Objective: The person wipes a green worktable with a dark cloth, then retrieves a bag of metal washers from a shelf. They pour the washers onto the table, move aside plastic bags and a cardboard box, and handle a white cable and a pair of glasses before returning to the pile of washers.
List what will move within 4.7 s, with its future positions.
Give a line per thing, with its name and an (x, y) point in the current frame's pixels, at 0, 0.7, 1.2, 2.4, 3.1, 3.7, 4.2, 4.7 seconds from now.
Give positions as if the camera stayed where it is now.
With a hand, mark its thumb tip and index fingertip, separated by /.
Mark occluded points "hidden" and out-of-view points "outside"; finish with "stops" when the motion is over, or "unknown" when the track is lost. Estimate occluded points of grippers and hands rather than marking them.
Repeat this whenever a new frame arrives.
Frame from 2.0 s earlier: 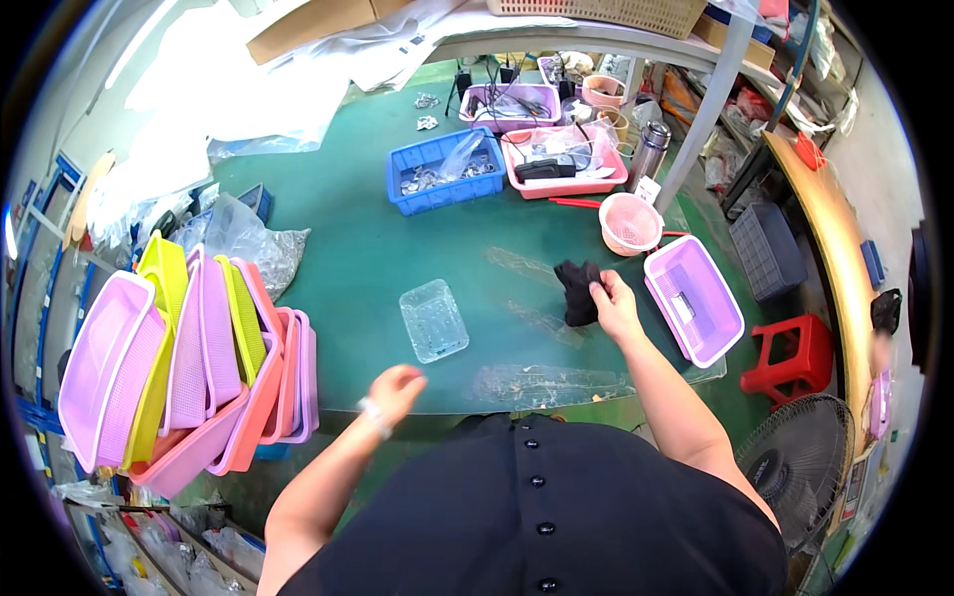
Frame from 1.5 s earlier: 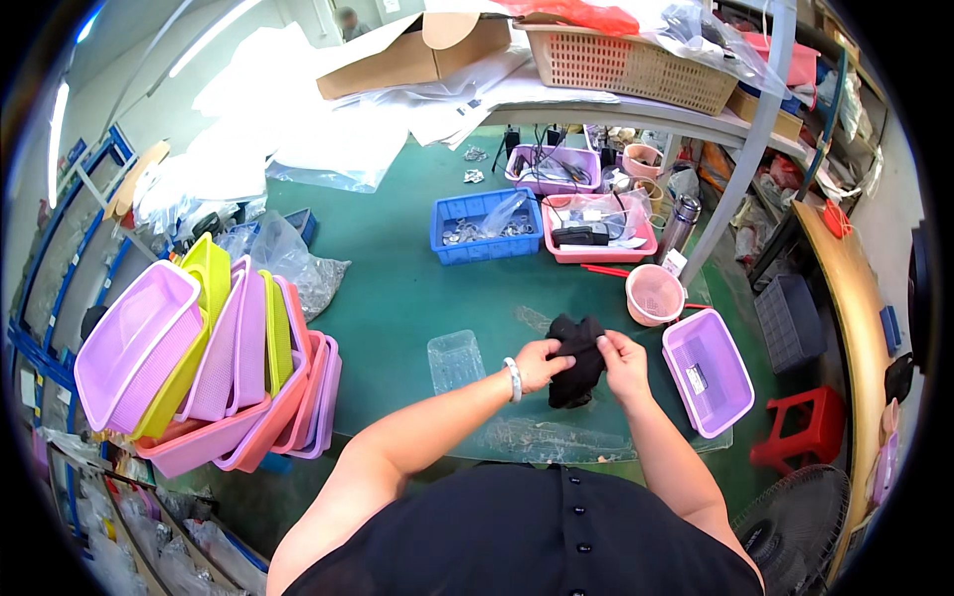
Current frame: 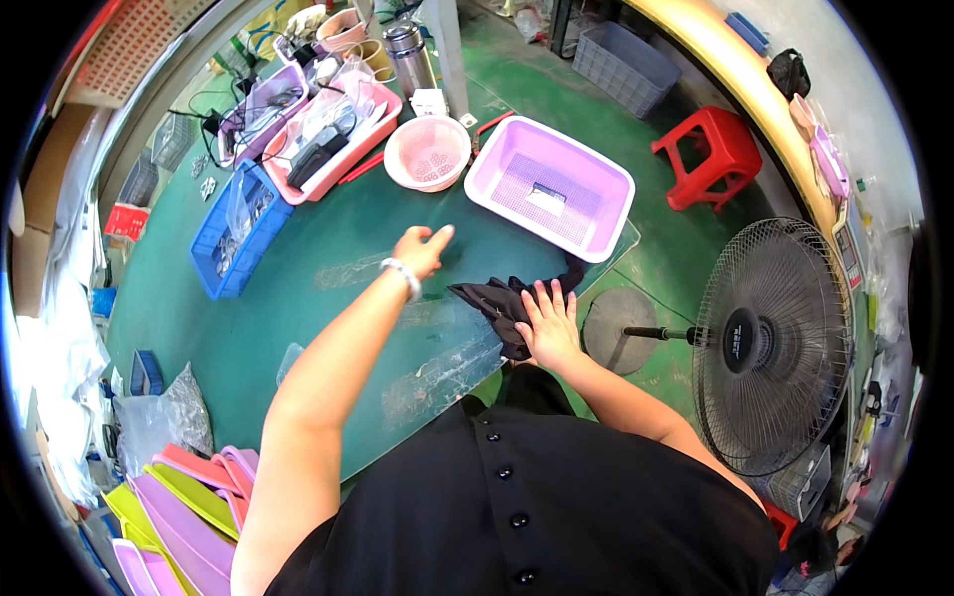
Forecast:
dark cloth: (507, 308) (593, 201) (528, 212) (507, 136) (503, 316) (508, 238) (445, 180) (403, 183)
purple rectangular plastic basket: (549, 188) (464, 161) (368, 254) (377, 308) (520, 202) (584, 188) stops
round pink plastic basket: (428, 153) (428, 153) (428, 153) (428, 153) (428, 153) (428, 153) (327, 223) (282, 379)
left hand: (449, 228)/(431, 235) (376, 186)/(380, 180) (301, 302)/(307, 297) (317, 360)/(323, 353) (441, 227)/(447, 227) (424, 182)/(438, 207) (314, 270)/(328, 269) (291, 426)/(303, 419)
right hand: (522, 325)/(528, 292) (584, 217)/(600, 195) (521, 239)/(526, 211) (511, 144)/(504, 125) (510, 310)/(508, 277) (506, 268)/(508, 236) (442, 205)/(446, 176) (394, 199)/(400, 175)

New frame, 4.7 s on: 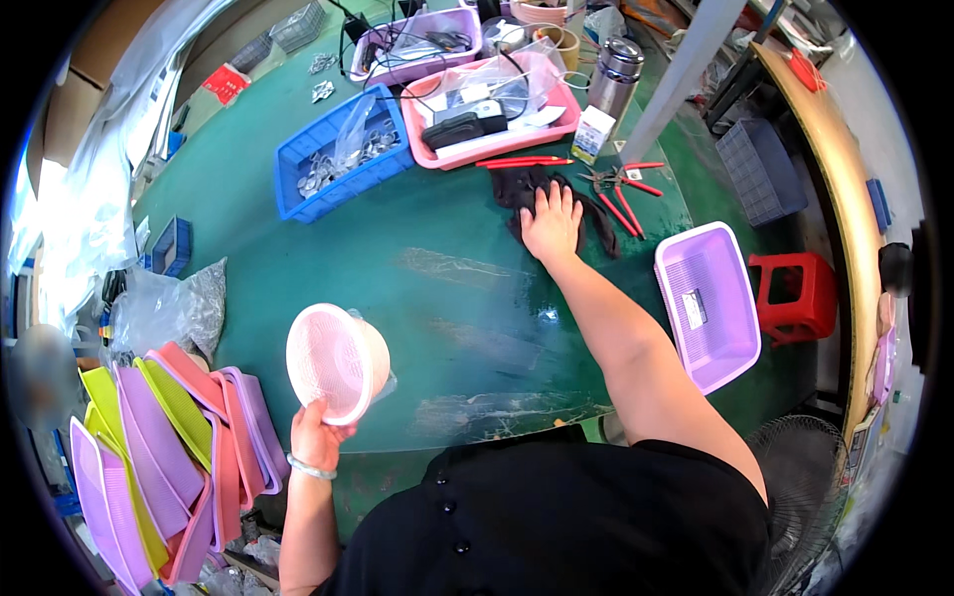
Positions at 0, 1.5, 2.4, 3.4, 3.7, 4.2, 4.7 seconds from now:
dark cloth: (540, 201) (596, 378) (600, 331) (424, 197) (292, 311) (283, 202) (267, 332)
round pink plastic basket: (337, 362) (558, 217) (613, 209) stops
clear plastic container: (382, 372) (382, 372) (382, 372) (341, 482) (355, 525) (382, 575) (378, 572)
left hand: (320, 400)/(334, 395) (517, 221)/(522, 232) (313, 337)/(282, 322) (347, 517)/(346, 521) (360, 557)/(367, 556) (367, 585)/(373, 584) (374, 589)/(375, 590)
right hand: (524, 213)/(540, 190) (549, 385)/(567, 353) (581, 343)/(601, 314) (411, 214)/(416, 191) (297, 337)/(294, 320) (271, 212)/(266, 196) (278, 352)/(269, 345)

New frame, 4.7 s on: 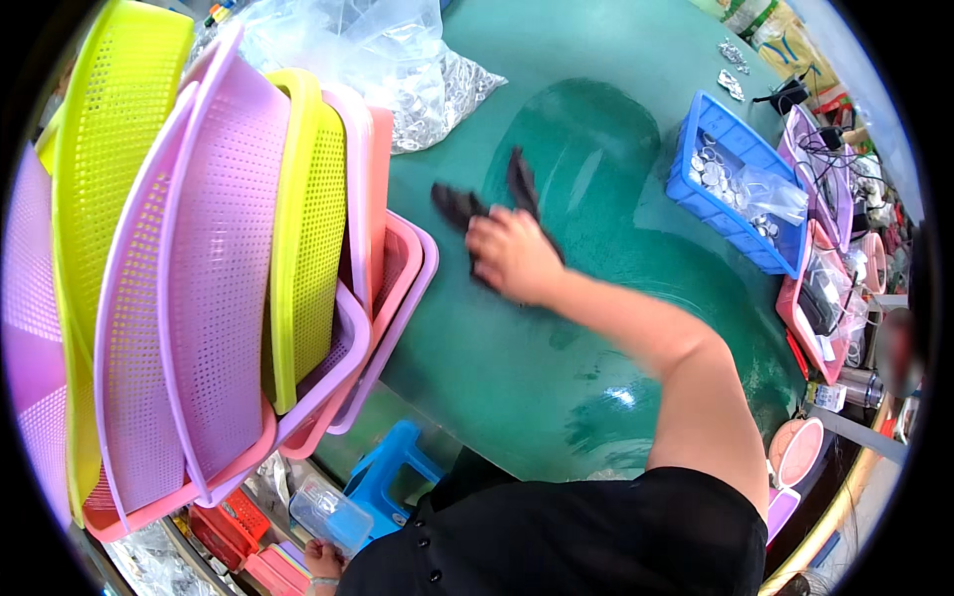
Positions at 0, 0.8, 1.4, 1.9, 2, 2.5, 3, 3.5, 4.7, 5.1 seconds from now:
dark cloth: (496, 223) (440, 378) (454, 369) (563, 347) (478, 397) (705, 521) (495, 429) (673, 495) (523, 396) (759, 359)
clear plastic container: (331, 516) (347, 531) (334, 532) (312, 494) (306, 483) (307, 445) (302, 458) (324, 440) hidden hidden
left hand: (325, 540)/(325, 542) (346, 563)/(349, 561) (315, 546)/(319, 545) (293, 515)/(296, 515) (289, 508)/(291, 507) (291, 471)/(291, 472) (291, 478)/(291, 481) (305, 466)/(305, 470) unknown
right hand: (487, 259)/(482, 239) (448, 393)/(438, 370) (470, 397)/(468, 376) (545, 386)/(557, 369) (474, 429)/(484, 404) (690, 508)/(706, 509) (481, 455)/(485, 437) (688, 513)/(713, 509) (511, 431)/(511, 409) (739, 370)/(759, 349)

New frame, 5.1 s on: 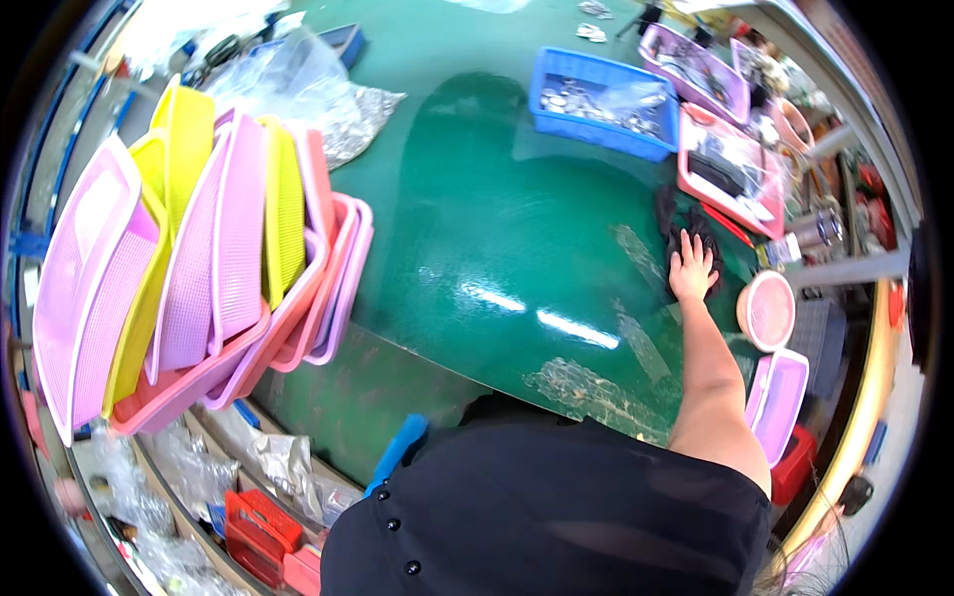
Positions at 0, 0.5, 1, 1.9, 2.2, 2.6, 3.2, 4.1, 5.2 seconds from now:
dark cloth: (686, 238) (427, 177) (364, 331) (409, 348) (409, 366) (369, 478) (319, 566) outside outside
clear plastic container: hidden (354, 532) (353, 528) (353, 512) (408, 566) outside (418, 594) outside outside
right hand: (670, 254)/(682, 230) (432, 213)/(424, 194) (414, 335)/(393, 324) (468, 326)/(445, 325) (453, 336)/(438, 329) (385, 403)/(364, 380) (325, 492)/(299, 479) (280, 560)/(262, 543) (389, 445)/(381, 435)

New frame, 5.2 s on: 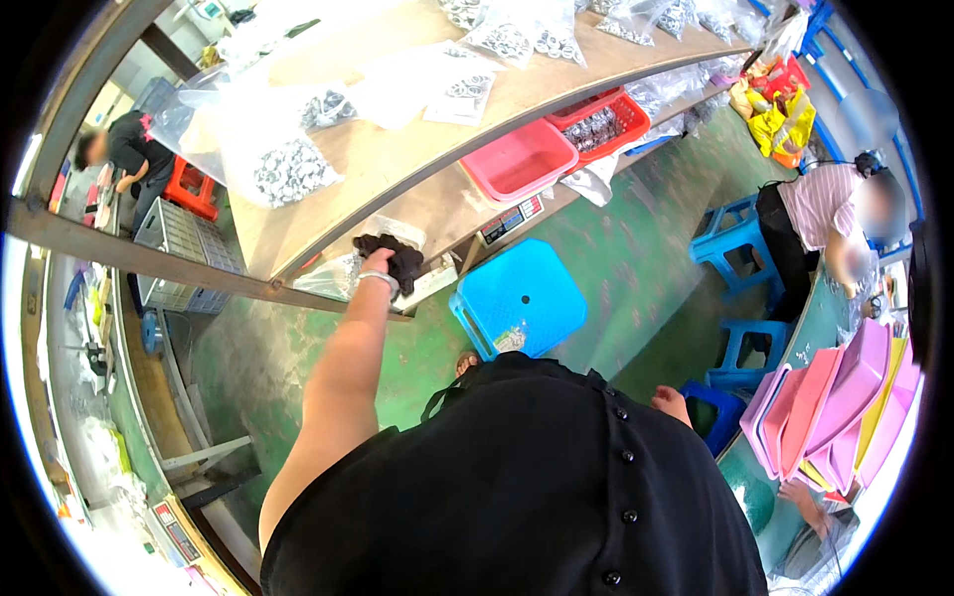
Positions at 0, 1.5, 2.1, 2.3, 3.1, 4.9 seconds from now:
dark cloth: (391, 258) (400, 229) (379, 251) (382, 245) (431, 246) hidden
small clear bag of metal washers: (504, 31) (504, 31) (504, 31) (504, 31) (504, 31) (522, 36)
left hand: (388, 248)/(394, 249) (419, 248)/(415, 233) (376, 286)/(374, 284) (390, 289)/(388, 284) (530, 285)/(526, 266) (488, 25)/(485, 23)
right hand: (653, 399)/(656, 388) (619, 497)/(623, 490) (610, 482)/(612, 478) (617, 464)/(618, 464) (683, 261)/(679, 250) (672, 17)/(666, 4)

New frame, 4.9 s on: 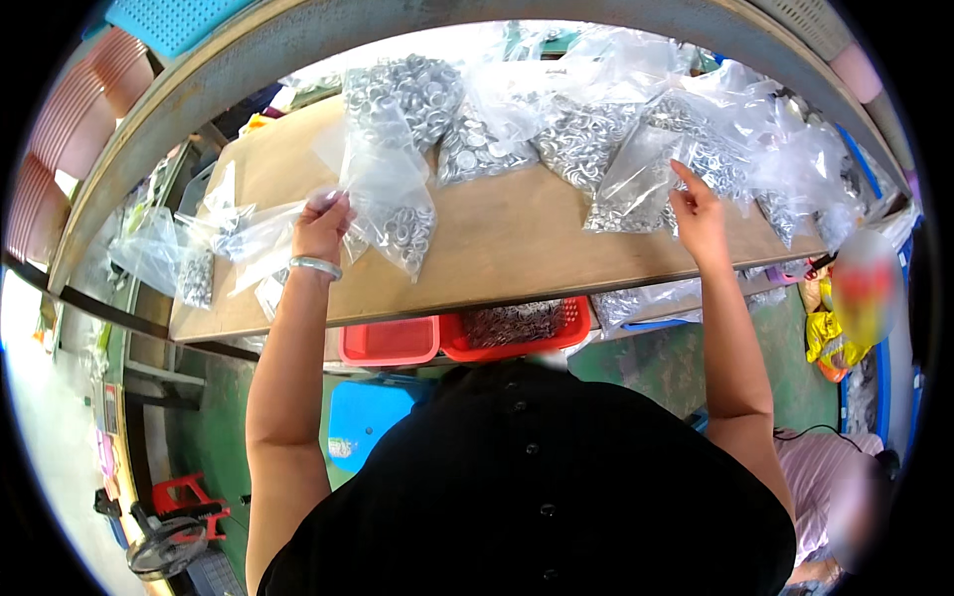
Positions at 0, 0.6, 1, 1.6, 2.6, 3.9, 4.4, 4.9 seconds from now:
small clear bag of metal washers: (388, 212) (309, 239) (343, 237) (438, 216) (491, 208) (392, 217) (316, 212) (314, 214)
small clear bag of metal washers: (404, 226) (404, 226) (404, 226) (404, 226) (344, 203) (389, 185) (316, 190) (316, 191)
left hand: (341, 198)/(339, 195) (275, 217)/(275, 201) (305, 197)/(314, 179) (321, 158)/(322, 154) (311, 176)/(328, 167) (378, 217)/(378, 200) (286, 204)/(288, 201) (290, 205)/(277, 200)
right hand: (673, 195)/(673, 170) (485, 232)/(483, 209) (373, 250)/(372, 210) (463, 184)/(465, 197) (516, 180)/(510, 198) (414, 243)/(389, 225) (440, 116)/(457, 89) (375, 92)/(399, 58)

